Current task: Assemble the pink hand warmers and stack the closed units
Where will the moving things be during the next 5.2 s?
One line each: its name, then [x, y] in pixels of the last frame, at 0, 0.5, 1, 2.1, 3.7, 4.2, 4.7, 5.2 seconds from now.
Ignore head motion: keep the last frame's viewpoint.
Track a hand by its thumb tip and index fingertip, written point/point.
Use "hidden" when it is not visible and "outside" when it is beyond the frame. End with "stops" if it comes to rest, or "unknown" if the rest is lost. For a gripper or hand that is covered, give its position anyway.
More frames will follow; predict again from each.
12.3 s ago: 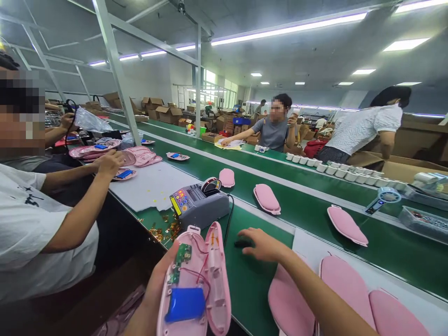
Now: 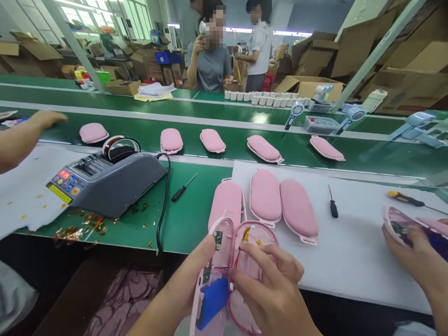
pink hand warmer: [234, 278] [226, 226] [231, 223] [233, 227] [227, 239] [187, 319] [210, 322] [222, 314]
left hand: [215, 233]/[240, 227] [215, 184]/[234, 188] [219, 186]/[234, 186] [218, 185]/[237, 185] [208, 206]/[220, 202] [197, 254]/[200, 251] [211, 309]/[204, 263] [197, 294]/[200, 262]
right hand: [245, 272]/[234, 277] [226, 200]/[226, 212] [233, 206]/[237, 211] [236, 193]/[239, 198] unknown

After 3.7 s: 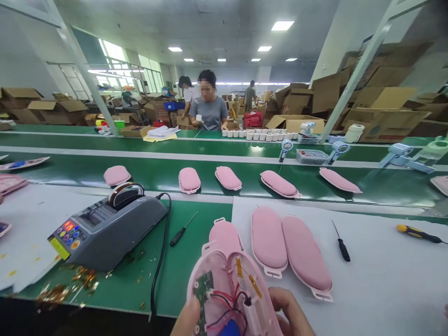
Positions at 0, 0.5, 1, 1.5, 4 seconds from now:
pink hand warmer: [231, 297] outside outside outside hidden
left hand: [209, 256]/[222, 248] [197, 323]/[201, 316] outside/[205, 334] outside/[201, 331] unknown

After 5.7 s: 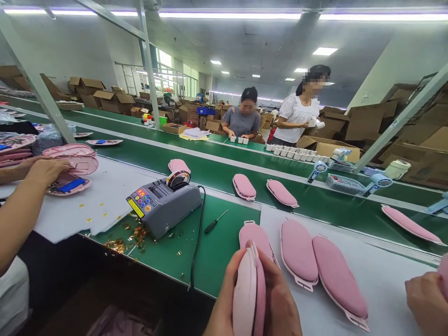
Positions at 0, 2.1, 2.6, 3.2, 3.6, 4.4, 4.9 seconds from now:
pink hand warmer: [249, 294] outside outside outside outside outside outside
left hand: [257, 306]/[245, 253] [262, 303]/[284, 316] [263, 285]/[278, 326] outside/[266, 292] outside/[278, 295] outside/[280, 292] outside/[278, 299]
right hand: [257, 299]/[254, 253] [302, 293]/[270, 323] [305, 300]/outside outside/[276, 319] [294, 321]/[291, 329] [314, 317]/[294, 319] [325, 320]/outside

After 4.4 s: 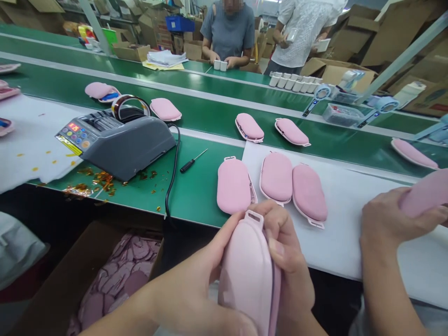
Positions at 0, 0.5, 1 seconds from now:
left hand: outside/[244, 211] outside/[240, 216] outside/[254, 214]
right hand: [269, 227]/[249, 230] [280, 228]/[257, 243] unknown

